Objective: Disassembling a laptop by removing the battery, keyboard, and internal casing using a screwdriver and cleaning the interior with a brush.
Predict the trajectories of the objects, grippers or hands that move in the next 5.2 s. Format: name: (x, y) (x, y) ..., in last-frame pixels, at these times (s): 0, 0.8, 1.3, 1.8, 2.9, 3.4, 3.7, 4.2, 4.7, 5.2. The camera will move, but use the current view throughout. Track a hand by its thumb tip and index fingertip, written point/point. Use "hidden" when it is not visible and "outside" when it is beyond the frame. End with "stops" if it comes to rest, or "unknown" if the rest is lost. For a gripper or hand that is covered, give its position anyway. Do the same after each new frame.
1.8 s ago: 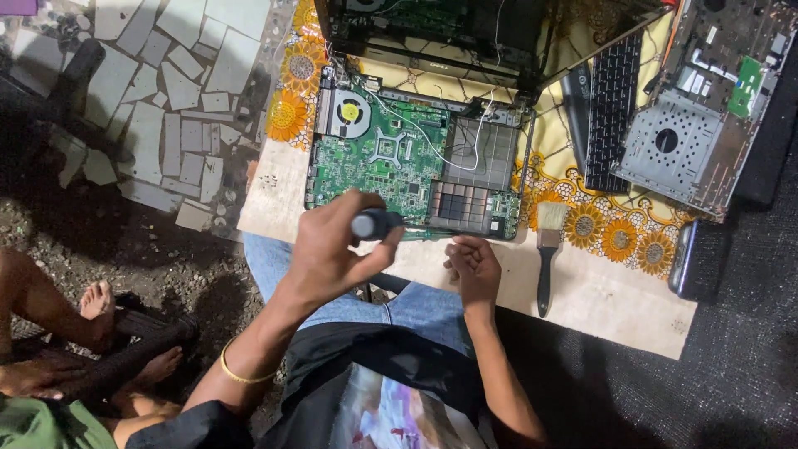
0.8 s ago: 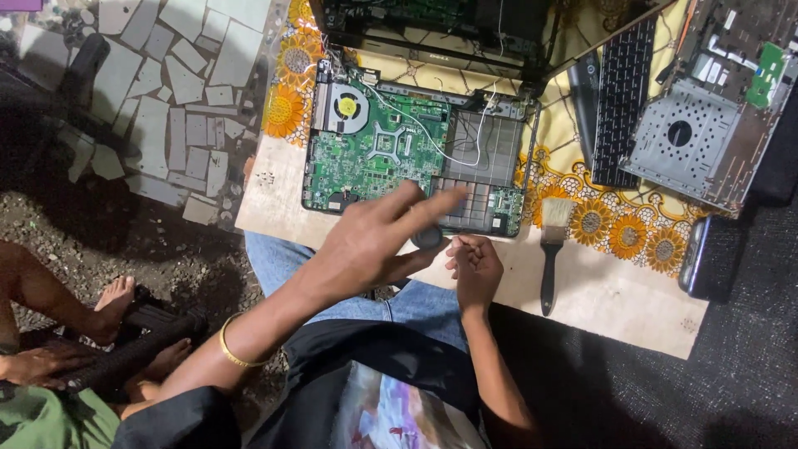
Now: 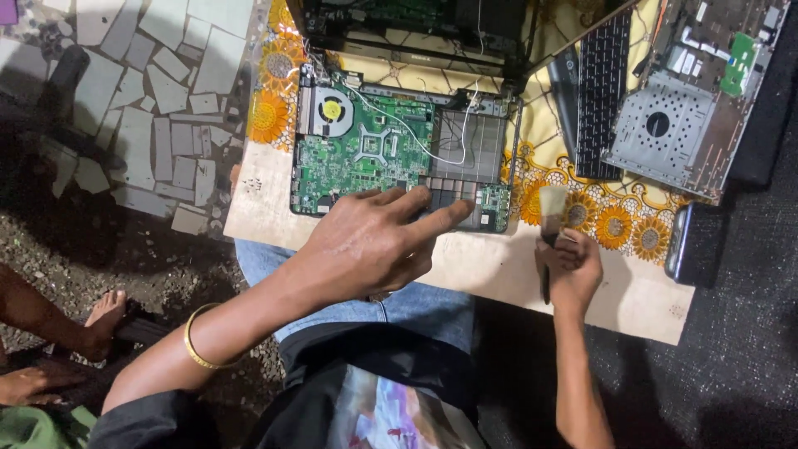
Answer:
black and blue screwdriver: hidden hidden hidden hidden hidden hidden (434, 233) (442, 214) (429, 207) (424, 207)
black-handled paintbrush: (549, 239) (640, 141) (685, 115) stops
left hand: (424, 238)/(463, 203) (393, 222)/(424, 192) (391, 240)/(472, 210) (440, 228)/(434, 228) (465, 264)/(440, 200) (458, 246)/(458, 190) (458, 260)/(445, 205) (452, 238)/(450, 194) (440, 235)/(427, 172) (442, 245)/(415, 185)
right hand: (543, 247)/(565, 232) (626, 155)/(652, 140) (545, 156)/(552, 144) (445, 271)/(471, 173) (436, 263)/(488, 162) (424, 251)/(474, 166) (434, 259)/(460, 174) (430, 236)/(470, 167) (426, 229)/(456, 183) (407, 238)/(433, 184)

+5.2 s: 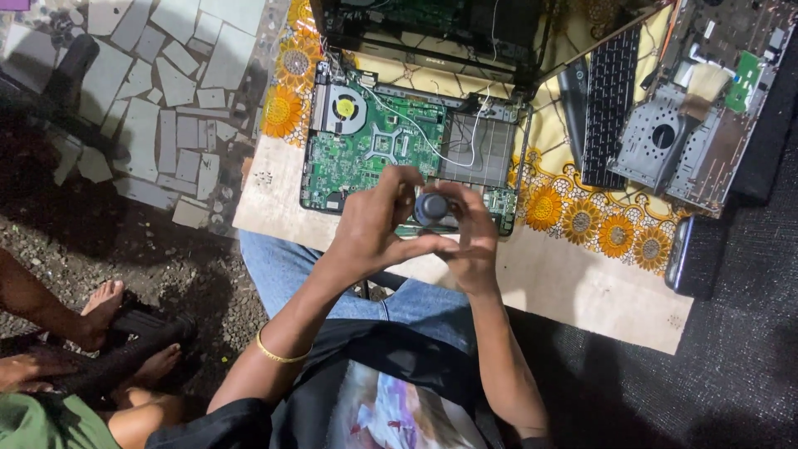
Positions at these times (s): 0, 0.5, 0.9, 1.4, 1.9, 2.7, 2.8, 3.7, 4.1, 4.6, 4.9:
black and blue screwdriver: (430, 208) (427, 207) (432, 207) (434, 202) (430, 209) (346, 178) (329, 179) (316, 172) (397, 171) (407, 166) (412, 168)
left hand: (448, 246)/(423, 187) (448, 239)/(432, 173) (445, 230)/(445, 192) (450, 230)/(446, 173) (445, 234)/(428, 183) (360, 176)/(346, 166) (344, 175)/(333, 167) (345, 163)/(324, 156) (419, 181)/(401, 163) (423, 179)/(410, 162) (425, 181)/(415, 164)
right hand: (413, 239)/(440, 187) (427, 231)/(442, 190) (424, 228)/(444, 192) (423, 227)/(442, 188) (412, 233)/(438, 191) (435, 227)/(437, 227) (462, 235)/(459, 231) (557, 256)/(549, 264) (566, 255)/(558, 263) stops

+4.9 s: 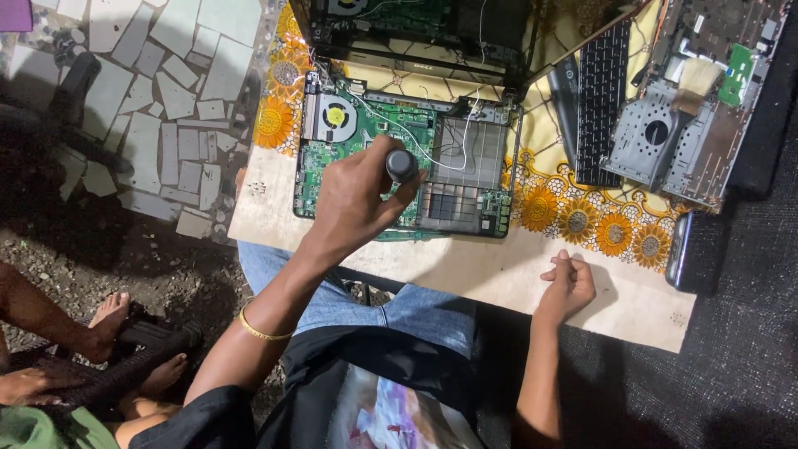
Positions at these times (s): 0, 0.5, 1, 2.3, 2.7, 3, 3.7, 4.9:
black and blue screwdriver: (401, 167) (409, 153) (435, 158) (437, 147) (430, 152) (426, 158) (426, 153) (433, 164)
left hand: (415, 180)/(404, 163) (423, 169)/(409, 151) (446, 173)/(463, 133) (461, 162)/(456, 111) (457, 164)/(447, 139) (447, 180)/(440, 144) (443, 177)/(435, 144) (436, 186)/(445, 143)
right hand: (565, 250)/(558, 259) (565, 252)/(557, 259) (563, 254)/(557, 260) (464, 210)/(464, 118) (438, 178)/(465, 112) (426, 181)/(456, 123) (425, 180)/(462, 109) (413, 191)/(467, 103)

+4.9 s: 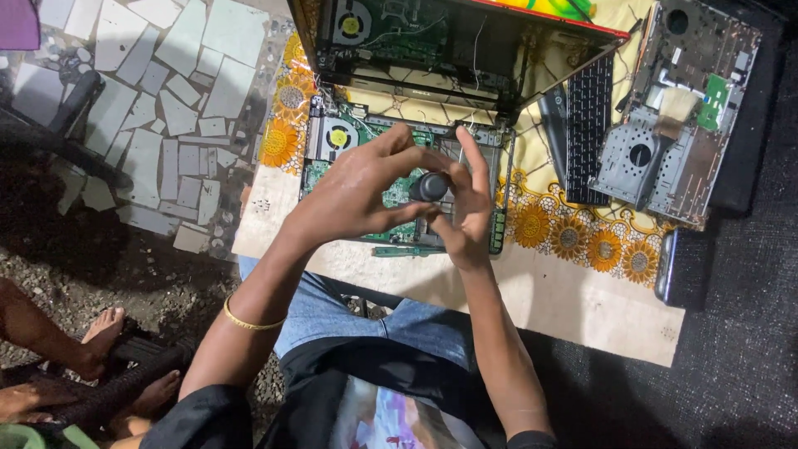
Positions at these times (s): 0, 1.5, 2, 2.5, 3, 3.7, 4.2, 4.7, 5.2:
black and blue screwdriver: (430, 188) (429, 166) (432, 178) (413, 157) (395, 157) (293, 136) (274, 147) (271, 184) (274, 193)
left hand: (433, 209)/(441, 169) (436, 193)/(429, 152) (438, 204)/(454, 163) (422, 176)/(419, 148) (418, 175)/(406, 144) (320, 143)/(295, 123) (309, 154)/(280, 131) (298, 193)/(278, 174) (304, 205)/(282, 183)
right hand: (411, 213)/(461, 132) (413, 190)/(463, 129) (412, 205)/(468, 126) (432, 181)/(438, 156) (423, 208)/(424, 196) (548, 272)/(571, 259) (543, 270)/(549, 254) stops

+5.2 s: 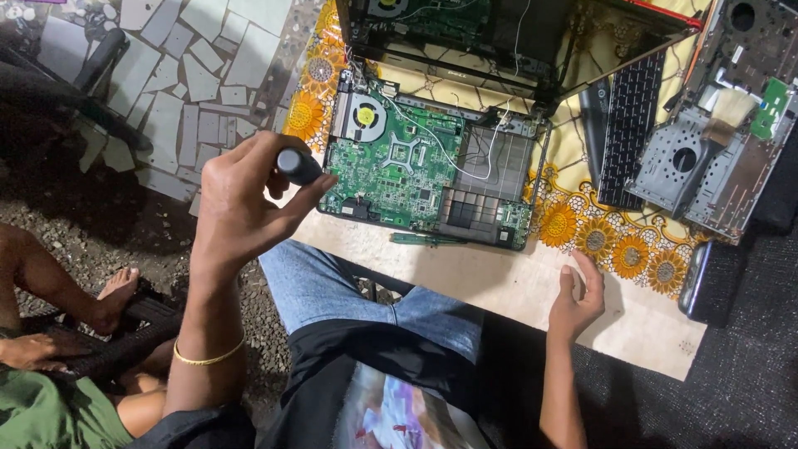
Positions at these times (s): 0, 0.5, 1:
black and blue screwdriver: (302, 168) (301, 168) (323, 184)
left hand: (331, 183)/(311, 159) (329, 178)/(311, 155) (349, 185)/(346, 146)

